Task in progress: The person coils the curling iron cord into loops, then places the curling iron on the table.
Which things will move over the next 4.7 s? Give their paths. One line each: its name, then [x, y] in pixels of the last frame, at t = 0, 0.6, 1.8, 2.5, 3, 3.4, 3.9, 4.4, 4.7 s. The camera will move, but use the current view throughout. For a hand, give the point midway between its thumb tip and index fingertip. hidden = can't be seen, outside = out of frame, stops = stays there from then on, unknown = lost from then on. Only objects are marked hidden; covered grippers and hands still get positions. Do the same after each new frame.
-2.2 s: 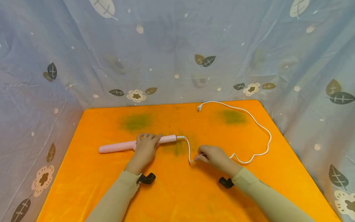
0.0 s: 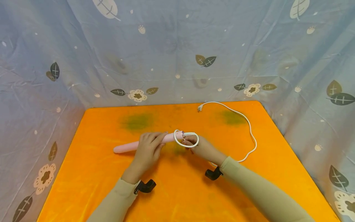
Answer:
pink curling iron with white cord: [151, 142] [149, 143] [154, 151] [151, 146] [149, 141] [148, 140] [147, 143] [149, 149] [150, 151]
left hand: [167, 139] [167, 139] [173, 152] [169, 143] [165, 137] [165, 135] [166, 139] [169, 147] [170, 150]
right hand: [184, 146] [185, 155] [188, 134] [184, 138] [181, 151] [185, 155] [184, 156] [184, 146] [185, 138]

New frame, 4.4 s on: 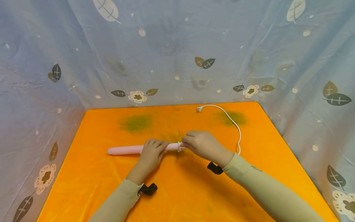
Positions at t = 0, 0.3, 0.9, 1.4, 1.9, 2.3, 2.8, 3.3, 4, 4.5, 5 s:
left hand: [169, 147] [170, 151] [173, 153] [171, 151] [169, 148] [170, 146] [169, 144] [168, 142] [169, 147] [174, 153] [174, 152]
right hand: [184, 146] [185, 138] [186, 138] [189, 138] [185, 142] [185, 152] [184, 157] [183, 162] [185, 153] [183, 144] [188, 141]

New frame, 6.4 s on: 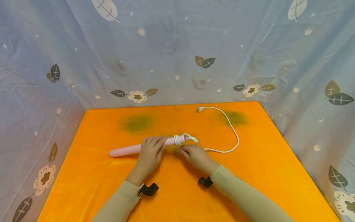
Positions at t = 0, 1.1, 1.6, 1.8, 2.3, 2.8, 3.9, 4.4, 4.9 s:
pink curling iron with white cord: [150, 146] [149, 146] [150, 150] [152, 151] [154, 155] [153, 155] [148, 149] [142, 145] [144, 146]
left hand: [168, 143] [169, 143] [170, 148] [172, 151] [174, 157] [172, 156] [166, 147] [161, 140] [162, 142]
right hand: [180, 155] [183, 155] [184, 147] [184, 144] [184, 143] [184, 142] [179, 153] [179, 165] [179, 162]

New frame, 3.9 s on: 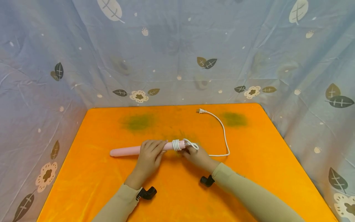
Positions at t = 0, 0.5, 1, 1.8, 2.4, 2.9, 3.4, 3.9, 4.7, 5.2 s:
pink curling iron with white cord: [150, 149] [144, 144] [145, 146] [148, 153] [153, 159] [154, 157] [154, 154] [150, 148] stops
left hand: [168, 147] [162, 140] [163, 142] [169, 151] [173, 160] [173, 158] [171, 155] [168, 145] stops
right hand: [180, 153] [180, 165] [180, 162] [182, 151] [186, 142] [187, 141] [185, 148] [180, 155] [176, 158] [182, 155]

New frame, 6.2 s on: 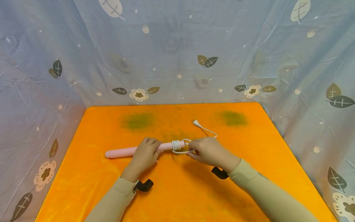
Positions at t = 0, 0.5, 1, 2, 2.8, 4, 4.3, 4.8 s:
pink curling iron with white cord: [148, 149] [154, 154] [155, 156] [152, 148] [148, 144] [148, 146] [148, 150] [151, 155]
left hand: [163, 147] [170, 153] [171, 157] [165, 147] [162, 142] [162, 144] [164, 148] [168, 154]
right hand: [190, 154] [184, 140] [190, 133] [185, 150] [179, 160] [182, 152] [183, 153] [181, 146]

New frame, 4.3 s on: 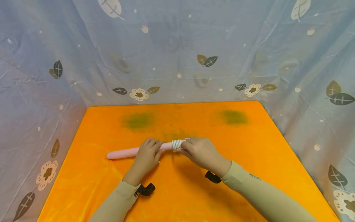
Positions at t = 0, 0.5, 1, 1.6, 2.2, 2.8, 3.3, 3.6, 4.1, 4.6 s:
pink curling iron with white cord: [149, 149] [152, 154] [155, 155] [155, 155] [153, 149] [149, 144] [150, 145] [149, 146] [148, 146] [150, 151]
left hand: [165, 147] [168, 153] [170, 156] [169, 156] [166, 148] [162, 142] [163, 142] [163, 143] [163, 143] [167, 149]
right hand: [183, 152] [181, 145] [180, 140] [182, 138] [182, 146] [179, 153] [177, 155] [177, 157] [180, 159] [178, 145]

